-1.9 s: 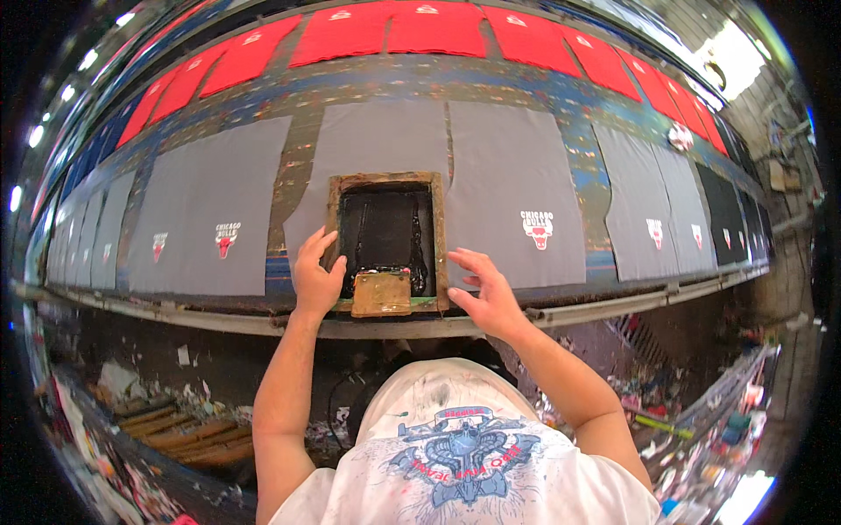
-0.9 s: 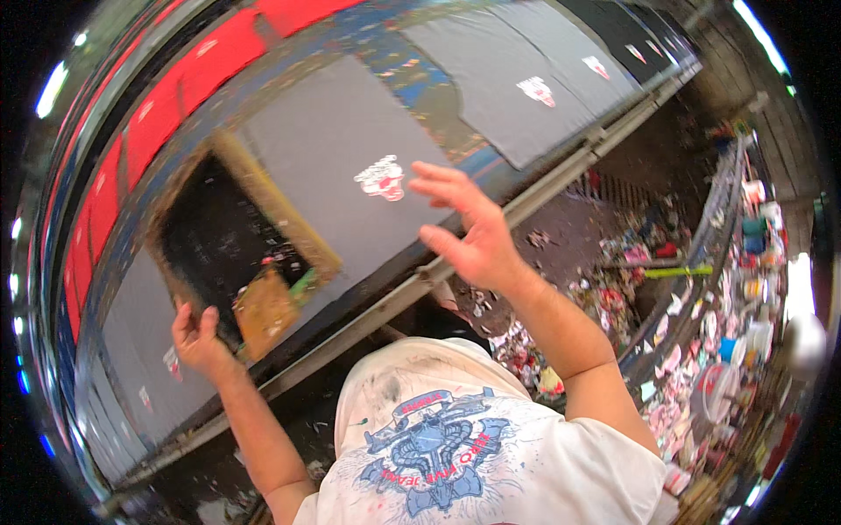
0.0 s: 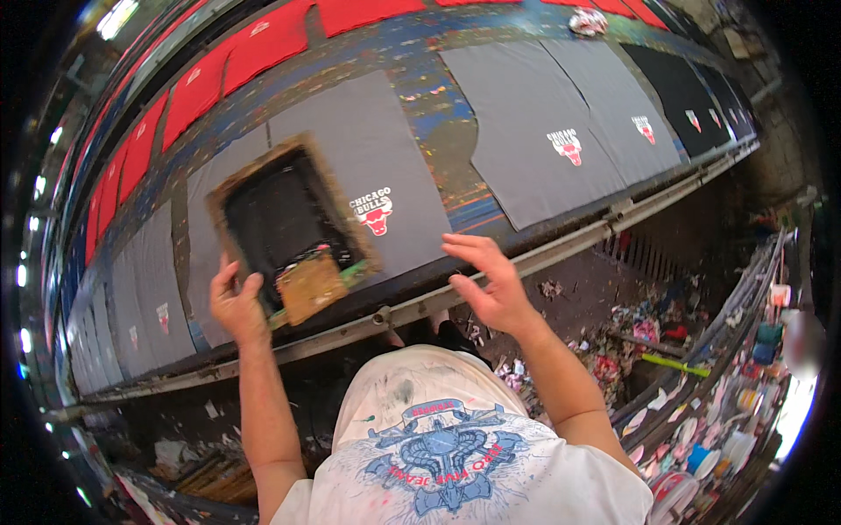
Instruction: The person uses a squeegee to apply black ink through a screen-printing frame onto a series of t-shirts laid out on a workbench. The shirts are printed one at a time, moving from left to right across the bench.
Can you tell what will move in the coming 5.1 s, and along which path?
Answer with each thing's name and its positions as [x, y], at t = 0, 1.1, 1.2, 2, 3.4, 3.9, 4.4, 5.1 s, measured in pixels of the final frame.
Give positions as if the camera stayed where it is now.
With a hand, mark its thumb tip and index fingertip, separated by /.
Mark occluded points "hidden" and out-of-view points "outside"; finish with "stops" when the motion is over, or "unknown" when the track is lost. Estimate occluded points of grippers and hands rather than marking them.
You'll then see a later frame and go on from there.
wooden screen-printing frame: [292, 230] [382, 232] [382, 232] [381, 229] [380, 228] [382, 226] [389, 224] [382, 226]
small wooden squeegee: [310, 285] [400, 287] [400, 287] [397, 285] [392, 283] [384, 272] [387, 220] [389, 261]
left hand: [255, 278]/[235, 263] [344, 268]/[333, 258] [344, 270]/[333, 259] [342, 268]/[331, 259] [342, 263]/[332, 262] [345, 262]/[336, 259] [348, 256]/[328, 232] [334, 250]/[327, 233]

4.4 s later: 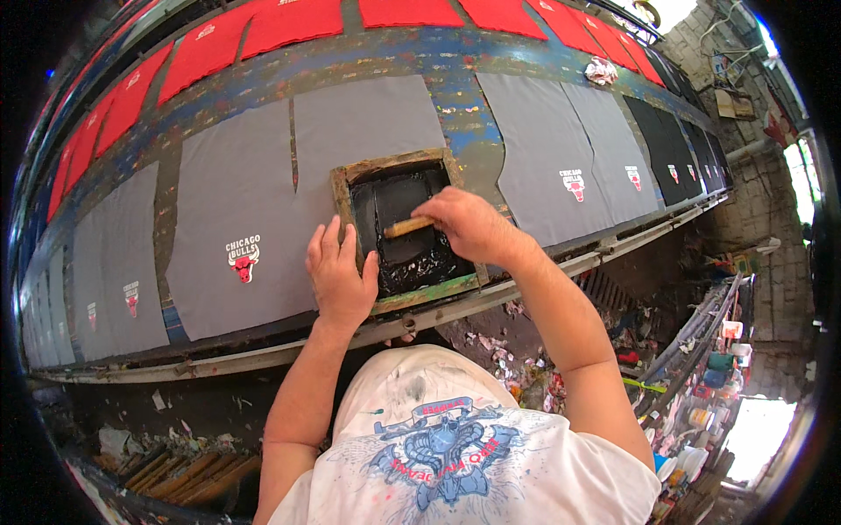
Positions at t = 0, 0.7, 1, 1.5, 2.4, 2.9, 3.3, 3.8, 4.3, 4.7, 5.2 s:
wooden screen-printing frame: [407, 228] [403, 229] [399, 229] [400, 228] [402, 229] [448, 192] [554, 181] [566, 193] stops
small wooden squeegee: [411, 224] [409, 266] [395, 225] [405, 257] [419, 288] [467, 266] [576, 234] [589, 239] stops
left hand: [367, 256]/[350, 228] [353, 247]/[346, 229] [348, 250]/[342, 230] [351, 251]/[341, 227] [354, 268]/[348, 239] [384, 244]/[387, 227] [519, 220]/[521, 206] [536, 226]/[538, 218] stops
right hand: [443, 226]/[419, 215] [435, 277]/[412, 263] [431, 220]/[403, 214] [439, 267]/[409, 258] [468, 282]/[464, 246] [514, 269]/[510, 235] [606, 236]/[598, 215] [616, 236]/[608, 221] stops

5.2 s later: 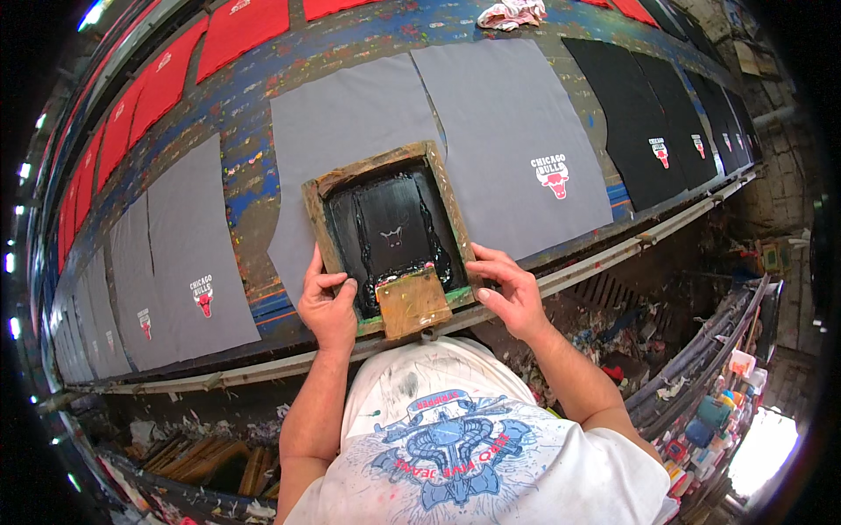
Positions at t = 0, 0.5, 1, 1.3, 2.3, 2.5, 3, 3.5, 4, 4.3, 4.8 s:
wooden screen-printing frame: [390, 236] [387, 236] [389, 235] [390, 237] [389, 235] [388, 236] [390, 236] [390, 235] [394, 221] [484, 191] [545, 186]
small wooden squeegee: [413, 302] [413, 302] [401, 291] [403, 289] [405, 292] [386, 256] [395, 270] [408, 304] [420, 298] [521, 267] [581, 243]
left hand: [350, 280]/[344, 280] [349, 280]/[341, 281] [353, 278]/[342, 260] [352, 274]/[333, 243] [336, 265]/[329, 245] [335, 267]/[327, 246] [340, 267]/[331, 245] [347, 278]/[330, 244] [344, 276]/[338, 252] [435, 252]/[434, 230] [509, 235]/[510, 226]
right hand: [478, 293]/[470, 265] [449, 322]/[440, 298] [423, 308]/[401, 293] [438, 298]/[404, 285] [434, 294]/[400, 289] [422, 245]/[386, 246] [427, 281]/[394, 272] [440, 326]/[417, 301] [475, 288]/[471, 249] [558, 256]/[556, 228] [607, 240]/[602, 219]

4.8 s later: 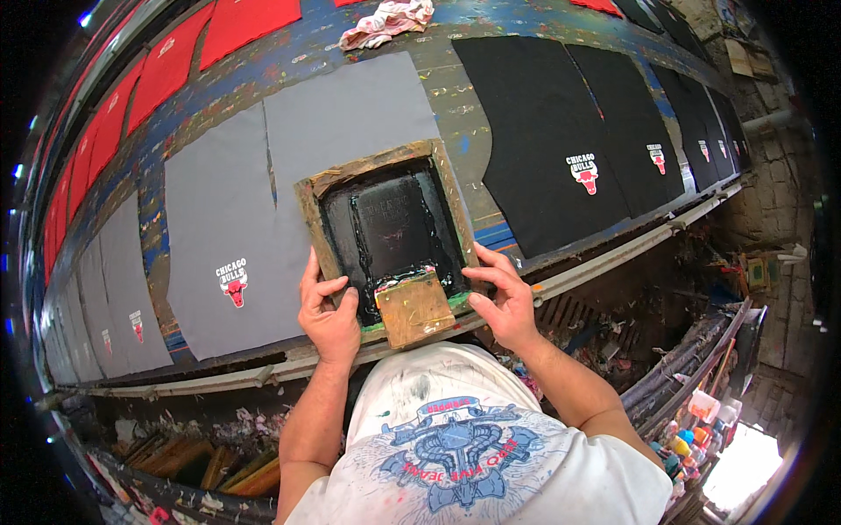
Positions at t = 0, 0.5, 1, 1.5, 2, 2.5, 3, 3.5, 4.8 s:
small wooden squeegee: [414, 308] [417, 307] [417, 307] [417, 307] [417, 307] [416, 306] [401, 292] [404, 291] [383, 204]
left hand: [351, 290]/[346, 284] [355, 286]/[349, 284] [352, 281]/[346, 276] [347, 280]/[341, 272] [342, 277]/[337, 272] [343, 278]/[336, 272] [350, 274]/[344, 270] [358, 274]/[351, 261] [344, 269]/[337, 245]
right hand: [469, 298]/[466, 272] [474, 295]/[468, 271] [469, 292]/[464, 266] [461, 295]/[460, 263] [460, 295]/[458, 261] [445, 327]/[436, 306] [431, 307]/[411, 296] [437, 297]/[410, 289] [414, 200]/[375, 196]

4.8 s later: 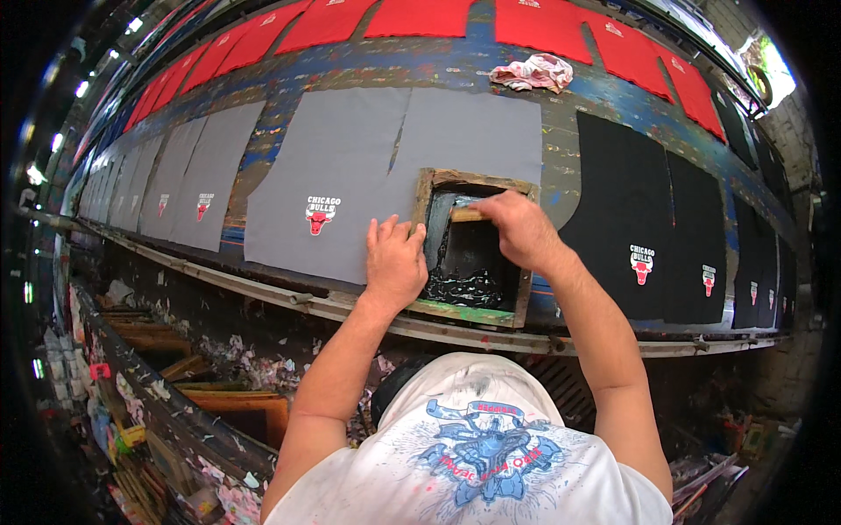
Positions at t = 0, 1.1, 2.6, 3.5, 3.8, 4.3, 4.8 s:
wooden screen-printing frame: [473, 245] [474, 247] [629, 270] stops
small wooden squeegee: [474, 214] [463, 300] [636, 324] [650, 326] stops
left hand: [417, 250]/[421, 229] [423, 265]/[424, 228] [588, 293]/[594, 287] stops
right hand: [500, 221]/[473, 203] [519, 302]/[531, 269] [653, 328]/[657, 309] stops

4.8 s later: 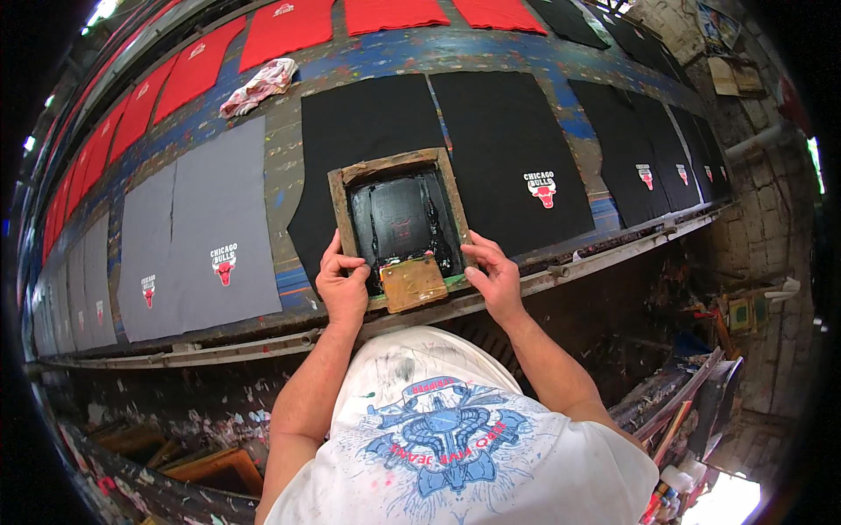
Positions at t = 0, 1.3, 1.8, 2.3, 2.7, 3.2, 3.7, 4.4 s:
right hand: [467, 271]/[463, 247] [468, 271]/[465, 246] [467, 271]/[464, 245] [470, 267]/[468, 242] [441, 314]/[427, 288] [434, 277]/[416, 266] stops

